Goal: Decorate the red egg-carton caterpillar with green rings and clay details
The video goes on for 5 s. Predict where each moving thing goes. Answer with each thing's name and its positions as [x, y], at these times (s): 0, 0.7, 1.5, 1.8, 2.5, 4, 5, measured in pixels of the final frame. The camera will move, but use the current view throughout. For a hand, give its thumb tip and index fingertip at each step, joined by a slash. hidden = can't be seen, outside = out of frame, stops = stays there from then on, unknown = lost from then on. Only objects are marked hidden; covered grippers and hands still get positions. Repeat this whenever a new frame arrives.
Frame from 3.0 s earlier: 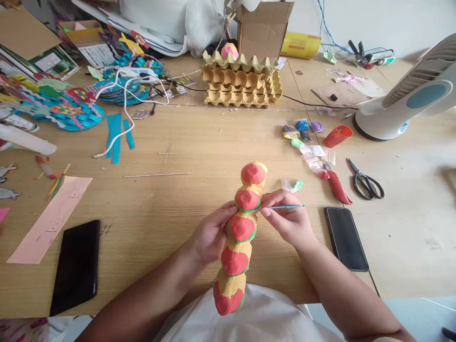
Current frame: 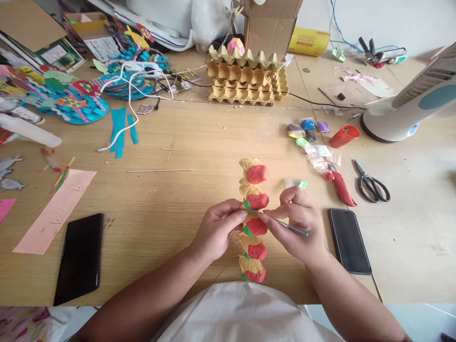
thin blue sculpting tool: [288, 225] [287, 225] [286, 220] [286, 225] [286, 221] [285, 204] [274, 209]
left hand: [247, 210]/[248, 212] [248, 211]/[248, 216] [248, 211]/[249, 211] [248, 211]/[249, 213] [248, 212]/[250, 215] [242, 200]/[250, 199] [243, 202]/[245, 202]
right hand: [264, 214]/[265, 219] [263, 213]/[265, 220] [261, 210]/[269, 219] [261, 213]/[269, 223] [261, 210]/[270, 222] [267, 194]/[262, 198] [256, 206]/[254, 204]

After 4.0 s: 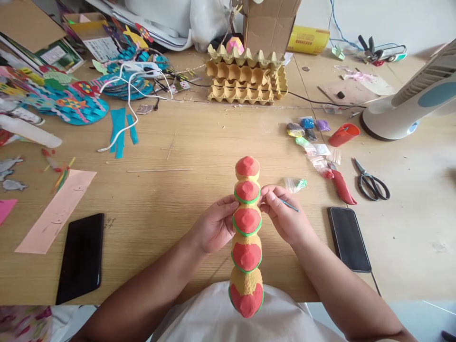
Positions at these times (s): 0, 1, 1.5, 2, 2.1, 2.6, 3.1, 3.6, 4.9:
red and yellow egg-carton caterpillar: [247, 222] [246, 223] [245, 224] [244, 223] [245, 223] [245, 220] [245, 209] [243, 210] [244, 212]
thin blue sculpting tool: [285, 202] [274, 208] [275, 208] [277, 207] [277, 206] [272, 206] [268, 199] [263, 204] [310, 174]
left hand: [242, 199]/[250, 198] [243, 201]/[245, 201] [237, 196]/[242, 203] [235, 193]/[238, 204] [235, 193]/[238, 203] [235, 189]/[243, 197] [239, 197]/[244, 187] [238, 197]/[240, 190] [230, 193]/[233, 186]
right hand: [267, 192]/[261, 197] [255, 204]/[254, 203] [259, 205]/[255, 203] [260, 200]/[256, 203] [260, 199]/[255, 202] [253, 202]/[252, 201] [253, 196]/[246, 190] [253, 195]/[249, 196] [299, 187]/[295, 178]

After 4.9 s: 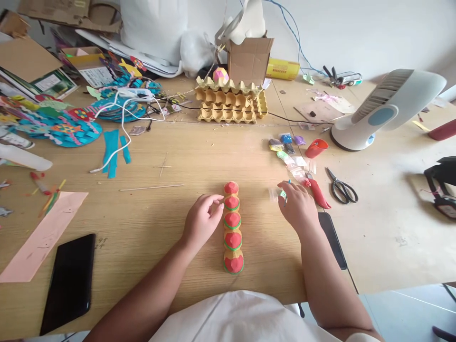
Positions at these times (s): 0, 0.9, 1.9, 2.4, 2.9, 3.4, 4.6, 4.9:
thin blue sculpting tool: [290, 183] [274, 198] [265, 223] [265, 222] [270, 223] [265, 238] [269, 225] [273, 228]
small clear bag of green clay: [279, 194] [253, 197] [241, 225] [242, 226] [237, 237] [241, 235] [241, 225] [242, 220]
left hand: [220, 205]/[223, 198] [224, 206]/[228, 203] [233, 217]/[233, 216] [231, 216]/[232, 220] [231, 218]/[235, 223] [238, 236]/[245, 241] [229, 222]/[231, 224] [238, 232]/[243, 215]
right hand: [282, 196]/[278, 187] [260, 196]/[256, 191] [248, 218]/[245, 221] [249, 215]/[245, 219] [252, 220]/[248, 229] [247, 236]/[252, 250] [248, 228]/[250, 225] [253, 220]/[250, 220]

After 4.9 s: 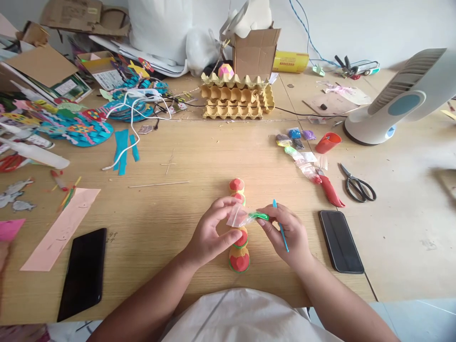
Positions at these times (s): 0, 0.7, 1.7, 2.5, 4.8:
thin blue sculpting tool: [281, 227] [278, 225] [281, 227] [284, 212] hidden
small clear bag of green clay: [247, 217] [245, 213] [246, 215] [259, 206] [267, 207]
left hand: [243, 230]/[249, 213] [241, 218]/[242, 217] [240, 221]/[241, 226] [234, 209]/[236, 208] unknown
right hand: [260, 218]/[256, 218] [254, 228]/[253, 219] [259, 220]/[256, 216] [268, 209]/[267, 212] unknown

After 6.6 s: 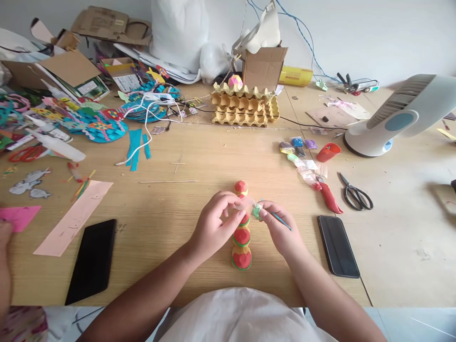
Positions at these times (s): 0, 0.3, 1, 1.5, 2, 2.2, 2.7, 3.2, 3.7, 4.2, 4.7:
thin blue sculpting tool: [276, 217] [274, 218] [275, 222] [279, 222] [277, 227] [276, 227] [273, 225] [272, 228] [273, 227] [271, 226] [271, 230]
small clear bag of green clay: [253, 208] [250, 213] [247, 215] [246, 218] [247, 224] [248, 225] [249, 226] [247, 232] [247, 226] [249, 222] [248, 227]
left hand: [242, 210]/[243, 207] [242, 212]/[246, 215] [240, 217]/[244, 217] [242, 222]/[247, 213] [251, 229]/[254, 222] [250, 228]/[250, 223] [247, 226]/[252, 221] [248, 231]/[251, 226] [244, 227]/[248, 224] [245, 222]/[252, 218] [247, 226]/[253, 222]
right hand: [259, 209]/[255, 211] [257, 214]/[253, 210] [255, 220]/[251, 211] [256, 222]/[257, 215] [253, 225]/[256, 227] [254, 224]/[255, 222] [251, 228]/[251, 218] [252, 225]/[248, 219] [253, 224]/[253, 227] [254, 224]/[250, 223] [249, 226]/[248, 232]

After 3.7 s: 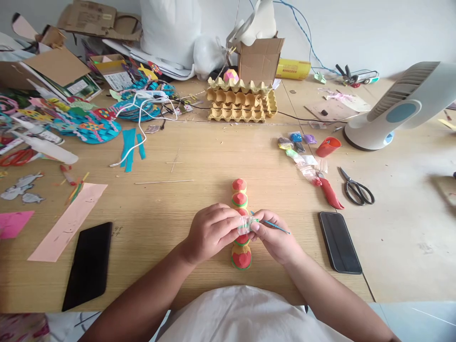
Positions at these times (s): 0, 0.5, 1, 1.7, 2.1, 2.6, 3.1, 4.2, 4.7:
thin blue sculpting tool: [272, 225] [271, 224] [271, 228] [271, 229] [272, 230] [280, 222] [276, 228] [277, 234] hidden
small clear bag of green clay: [247, 224] [249, 220] [247, 224] [249, 231] [249, 231] [260, 215] [251, 218] [255, 236] [310, 198]
small piece of green clay: hidden hidden hidden hidden hidden [213, 205] [232, 209] [239, 216] [236, 197]
left hand: [243, 226]/[247, 223] [243, 222]/[250, 217] [246, 226]/[251, 221] [249, 231]/[255, 223] [247, 234]/[247, 229] [222, 210]/[225, 210] [241, 221]/[238, 209] [247, 229]/[244, 214] [218, 194]/[239, 199]
right hand: [252, 224]/[252, 226] [253, 223]/[249, 222] [248, 225]/[248, 231] [247, 232]/[248, 232] [250, 231]/[249, 233] [260, 215]/[259, 224] [258, 217]/[251, 231] [253, 228]/[251, 230] [300, 191]/[300, 193]

